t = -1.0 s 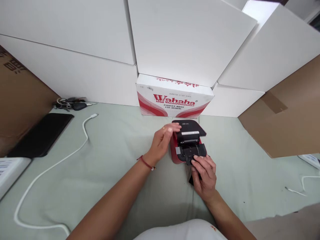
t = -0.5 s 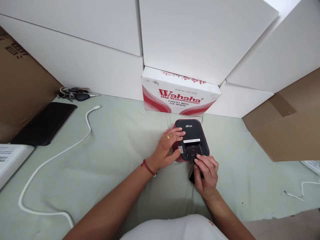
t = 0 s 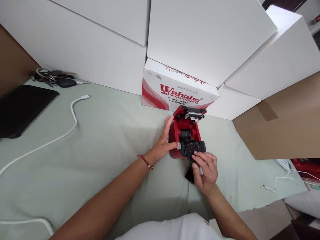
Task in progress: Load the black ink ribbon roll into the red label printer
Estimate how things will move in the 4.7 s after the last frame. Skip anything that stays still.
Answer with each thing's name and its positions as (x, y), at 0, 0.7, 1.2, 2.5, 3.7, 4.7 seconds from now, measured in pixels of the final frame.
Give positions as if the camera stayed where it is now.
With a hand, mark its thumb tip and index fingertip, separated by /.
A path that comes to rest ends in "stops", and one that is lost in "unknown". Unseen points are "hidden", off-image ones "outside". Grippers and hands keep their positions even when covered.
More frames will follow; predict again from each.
red label printer with black lid: (187, 137) (186, 137) (188, 138) (187, 138) (186, 138) (192, 141)
black ink ribbon roll with long tail: (186, 135) (188, 135) (189, 137) (201, 158) (215, 157) (215, 157)
left hand: (180, 144)/(172, 116) (179, 145)/(176, 119) (178, 145)/(177, 120) (178, 142)/(177, 119) (179, 142)/(176, 119) (180, 139)/(185, 141)
right hand: (197, 163)/(192, 158) (196, 134)/(191, 134) (190, 138)/(183, 134) (200, 157)/(197, 153) (190, 155)/(185, 146) (195, 164)/(193, 153)

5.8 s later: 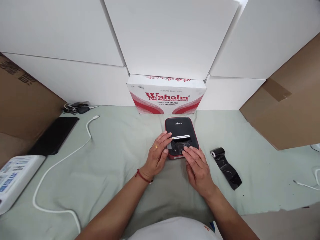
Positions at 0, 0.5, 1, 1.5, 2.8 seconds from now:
right hand: (190, 163)/(183, 151) (190, 163)/(183, 151) (189, 165)/(182, 152) (190, 163)/(182, 152) outside/(167, 235)

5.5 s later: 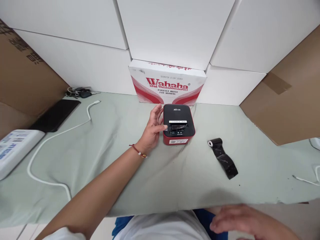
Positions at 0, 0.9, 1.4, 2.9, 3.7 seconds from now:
left hand: (168, 126)/(161, 106) (166, 128)/(158, 106) (167, 127)/(165, 108) (162, 89)/(166, 85) (164, 121)/(172, 123)
right hand: outside/(214, 233) (177, 141)/(172, 132) (181, 122)/(175, 119) (183, 144)/(172, 134) (182, 144)/(174, 136)

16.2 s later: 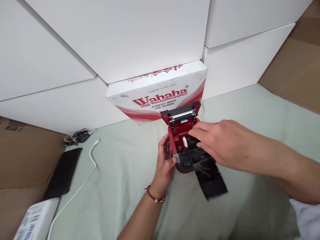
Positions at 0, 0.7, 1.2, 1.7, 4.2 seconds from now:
black ink ribbon roll with long tail: hidden (186, 133) (186, 132) (197, 137) (191, 144)

